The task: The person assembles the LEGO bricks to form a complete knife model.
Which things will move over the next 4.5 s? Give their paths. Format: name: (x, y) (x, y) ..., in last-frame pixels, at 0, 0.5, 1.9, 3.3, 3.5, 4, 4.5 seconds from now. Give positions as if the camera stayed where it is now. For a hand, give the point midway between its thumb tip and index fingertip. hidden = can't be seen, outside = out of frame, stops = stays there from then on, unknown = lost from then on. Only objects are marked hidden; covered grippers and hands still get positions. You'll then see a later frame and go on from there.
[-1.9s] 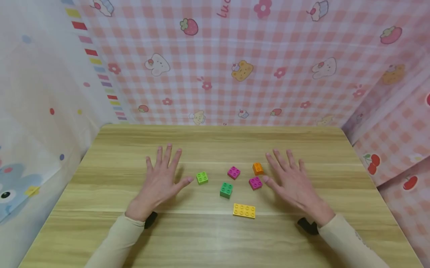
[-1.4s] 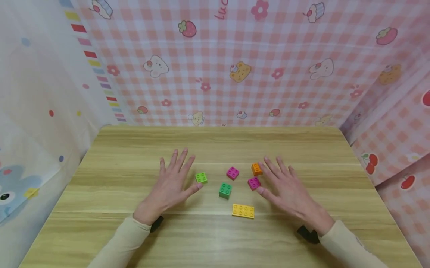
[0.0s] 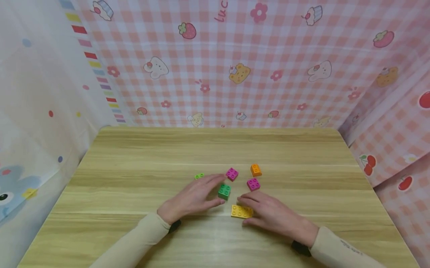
dark green square brick: (224, 191) (224, 192) (224, 202) (222, 206) stops
long yellow flat brick: (242, 211) (242, 212) (245, 195) (227, 199) stops
left hand: (224, 186) (224, 187) (222, 200) (216, 198) stops
right hand: (238, 209) (239, 210) (242, 194) (224, 198) stops

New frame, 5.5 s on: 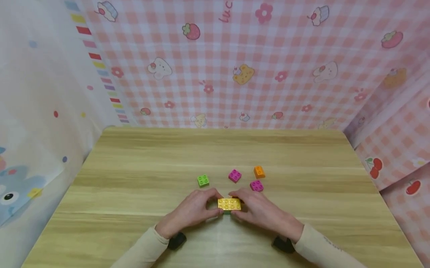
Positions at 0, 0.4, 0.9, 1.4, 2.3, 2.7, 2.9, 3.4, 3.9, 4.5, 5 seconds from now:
magenta square brick: (257, 186) (257, 186) (257, 186) (258, 188) (254, 189) (250, 190) (247, 192) (239, 197) (233, 201) (231, 203) (230, 204)
right hand: (229, 200) (241, 190) (250, 186) (255, 186) (251, 187) (247, 188) (244, 189) (237, 196) (231, 200) (229, 202) (228, 203)

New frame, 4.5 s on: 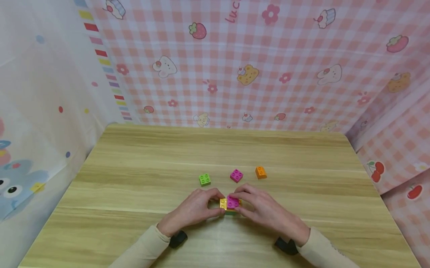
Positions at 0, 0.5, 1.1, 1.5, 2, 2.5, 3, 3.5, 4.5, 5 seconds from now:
magenta square brick: (236, 176) (236, 176) (236, 176) (236, 176) (236, 176) (236, 176) (236, 175) (237, 178) (239, 182) (240, 187)
right hand: (231, 201) (230, 202) (229, 202) (229, 202) (231, 196) (235, 176) (233, 173) (233, 175) (236, 181) (236, 185)

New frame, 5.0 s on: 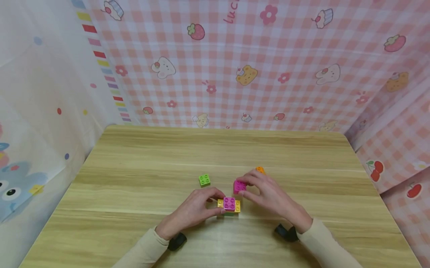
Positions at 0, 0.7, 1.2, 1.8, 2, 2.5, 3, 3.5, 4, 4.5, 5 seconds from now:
magenta square brick: (239, 187) (235, 194) (233, 197) (231, 200) stops
left hand: (223, 201) (224, 201) (224, 201) (224, 202) (224, 202) (224, 202) (224, 202) (224, 202) (223, 202) (221, 199) (211, 181)
right hand: (236, 185) (232, 192) (229, 196) (227, 201) stops

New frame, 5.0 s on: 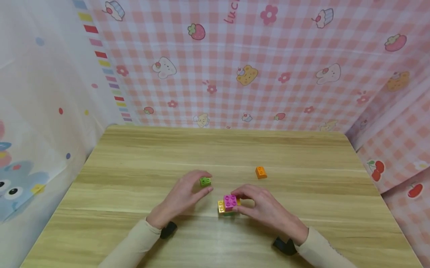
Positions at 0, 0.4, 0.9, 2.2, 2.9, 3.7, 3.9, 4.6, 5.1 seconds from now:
lime green square brick: (205, 181) (205, 181) (205, 179) (208, 179) (215, 183) (225, 192) (227, 194) (231, 199) (231, 199)
left hand: (211, 181) (209, 176) (207, 176) (207, 178) (214, 182) (223, 191) (225, 193) (229, 198) (229, 198)

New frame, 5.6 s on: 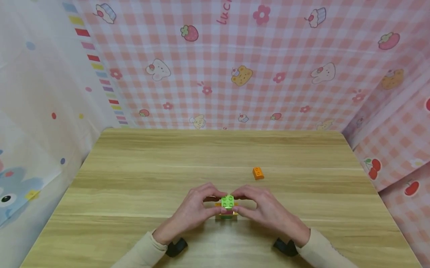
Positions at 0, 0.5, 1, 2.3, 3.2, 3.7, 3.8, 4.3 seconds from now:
right hand: (230, 200) (229, 200) (229, 199) (252, 172) (254, 169) (255, 170) (254, 171) (250, 175)

